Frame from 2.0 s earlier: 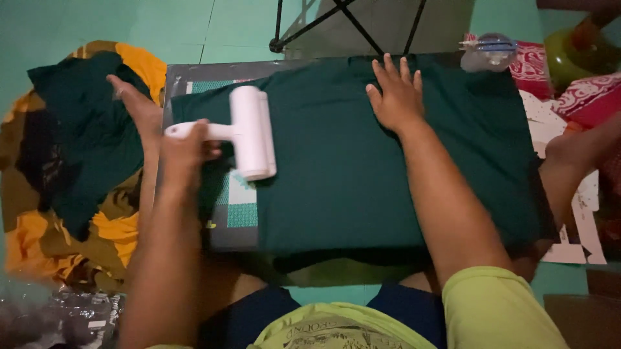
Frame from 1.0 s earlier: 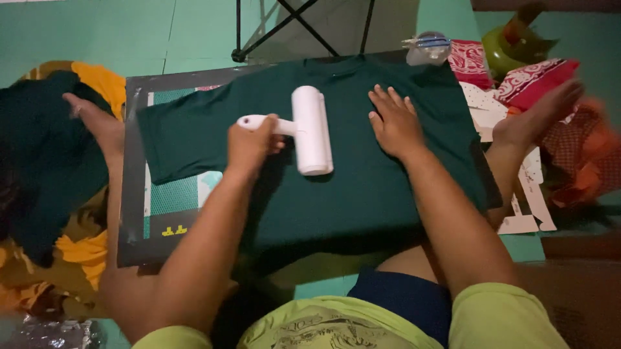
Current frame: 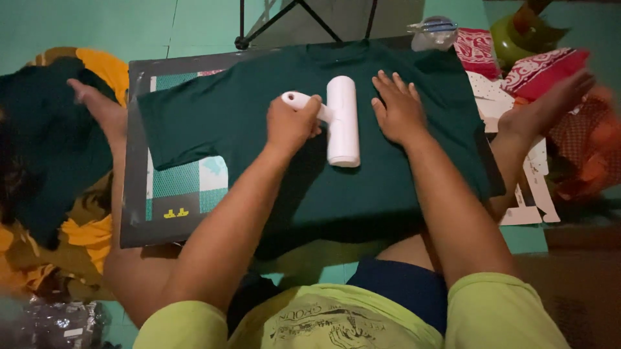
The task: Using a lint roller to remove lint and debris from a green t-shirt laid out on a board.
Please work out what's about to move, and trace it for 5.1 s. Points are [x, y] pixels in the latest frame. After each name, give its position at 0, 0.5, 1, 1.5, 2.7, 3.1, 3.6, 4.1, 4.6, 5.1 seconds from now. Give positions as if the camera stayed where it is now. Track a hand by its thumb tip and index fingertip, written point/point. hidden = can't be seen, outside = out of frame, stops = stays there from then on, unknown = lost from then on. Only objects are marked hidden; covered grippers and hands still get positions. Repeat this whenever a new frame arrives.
white lint roller with blue strip: [339, 119] [230, 128] [284, 113] [173, 143] [70, 168] [254, 150] [349, 245] [325, 294] [329, 286] [327, 284]
left hand: [319, 99]/[314, 115] [187, 115]/[186, 125] [239, 104]/[243, 111] [117, 139]/[115, 145] [1, 194]/[9, 190] [255, 225]/[229, 207] [292, 306]/[280, 265] [274, 296]/[279, 256] [284, 288]/[283, 251] [281, 289]/[277, 242]
right hand: [376, 98]/[374, 80] [373, 101]/[373, 81] [373, 100]/[373, 81] [375, 100]/[375, 81] [379, 102]/[378, 78] [317, 206]/[305, 181] [336, 276]/[323, 272] [396, 310]/[383, 230] [378, 280]/[370, 244] [376, 295]/[372, 241]

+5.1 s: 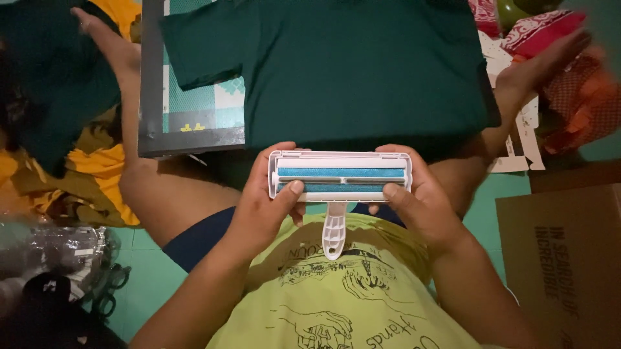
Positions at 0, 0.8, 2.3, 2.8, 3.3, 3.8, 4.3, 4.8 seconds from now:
left hand: [298, 180]/[293, 144] [297, 181]/[296, 153] [298, 181]/[300, 163] [297, 185]/[300, 174] [297, 182]/[301, 173] [296, 178]/[299, 167] stops
right hand: [386, 187]/[381, 148] [390, 186]/[383, 150] [394, 177]/[382, 160] [397, 177]/[380, 164] [397, 171]/[382, 162] [395, 164]/[380, 157] [396, 166]/[381, 154] [392, 170]/[379, 156]

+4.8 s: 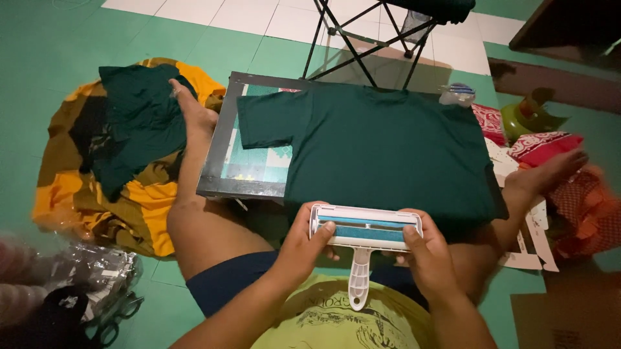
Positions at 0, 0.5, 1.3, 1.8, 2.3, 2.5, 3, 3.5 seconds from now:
white lint roller with blue strip: [365, 233] [364, 235] [364, 234] [362, 234] [363, 239] [362, 237] [362, 239] [382, 177]
left hand: [329, 226]/[332, 210] [329, 223]/[334, 212] [324, 230]/[333, 203] [329, 231]/[332, 207] [326, 224]/[332, 220] [328, 225]/[332, 219] [326, 224]/[331, 220] [346, 164]/[347, 160]
right hand: [409, 228]/[398, 216] [410, 225]/[396, 219] [410, 240]/[395, 214] [402, 238]/[394, 212] [407, 229]/[392, 225] [406, 228]/[392, 221] [406, 229]/[391, 225] [384, 179]/[374, 178]

